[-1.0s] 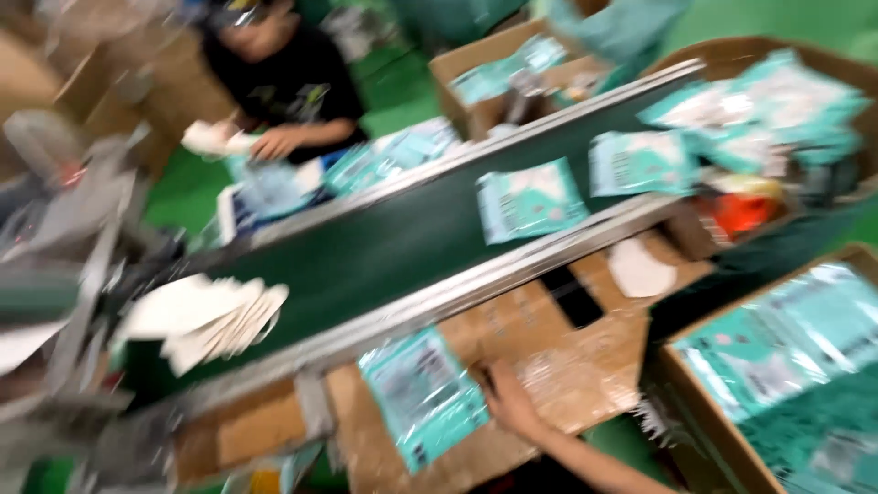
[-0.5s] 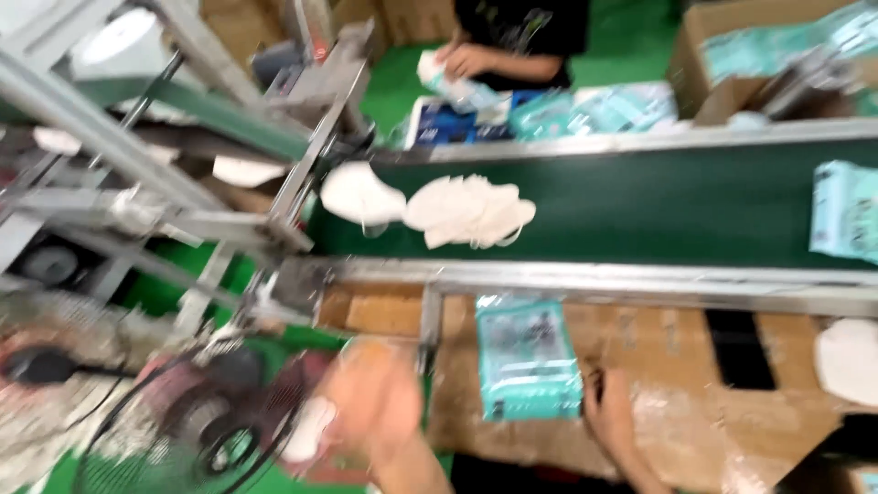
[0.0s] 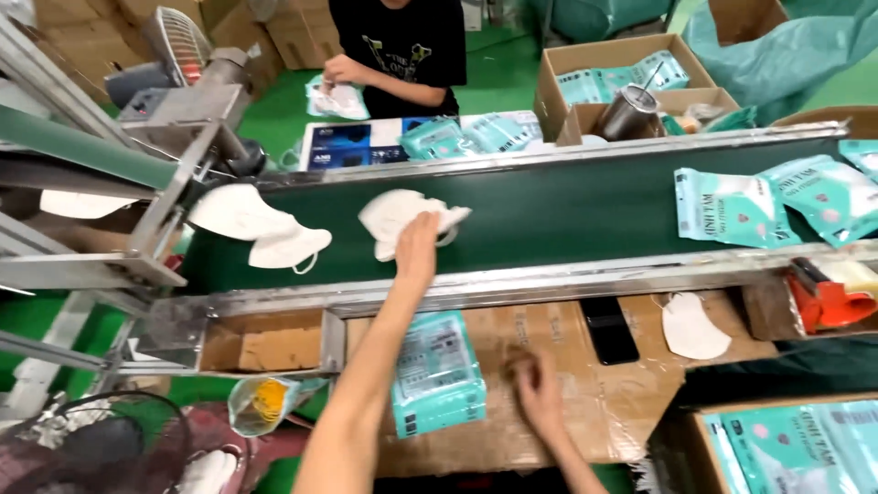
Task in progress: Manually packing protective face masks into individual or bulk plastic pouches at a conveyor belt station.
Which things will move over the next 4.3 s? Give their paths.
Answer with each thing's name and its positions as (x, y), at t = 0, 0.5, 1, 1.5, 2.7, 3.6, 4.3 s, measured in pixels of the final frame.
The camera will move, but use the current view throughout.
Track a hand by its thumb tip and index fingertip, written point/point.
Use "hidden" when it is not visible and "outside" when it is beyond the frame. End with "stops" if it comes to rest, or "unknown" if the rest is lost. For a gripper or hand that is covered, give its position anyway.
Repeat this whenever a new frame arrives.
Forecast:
stack of white face masks: (407, 220) (542, 372) (554, 389) (540, 386) (535, 403) (508, 327) (593, 405)
teal plastic mask pouch: (436, 370) (436, 370) (436, 370) (436, 370) (462, 359) (488, 339) (535, 422)
left hand: (435, 238)/(439, 220) (533, 421)/(501, 334) (550, 423)/(520, 351) (539, 412)/(528, 362) (466, 400)/(464, 394) (510, 444)/(515, 429) (469, 391)/(470, 385)
right hand: (516, 372)/(519, 352) (547, 403)/(564, 355) (540, 413)/(581, 357) (528, 421)/(571, 366) (489, 404)/(497, 391) (506, 388)/(503, 371) (556, 384)/(552, 382)

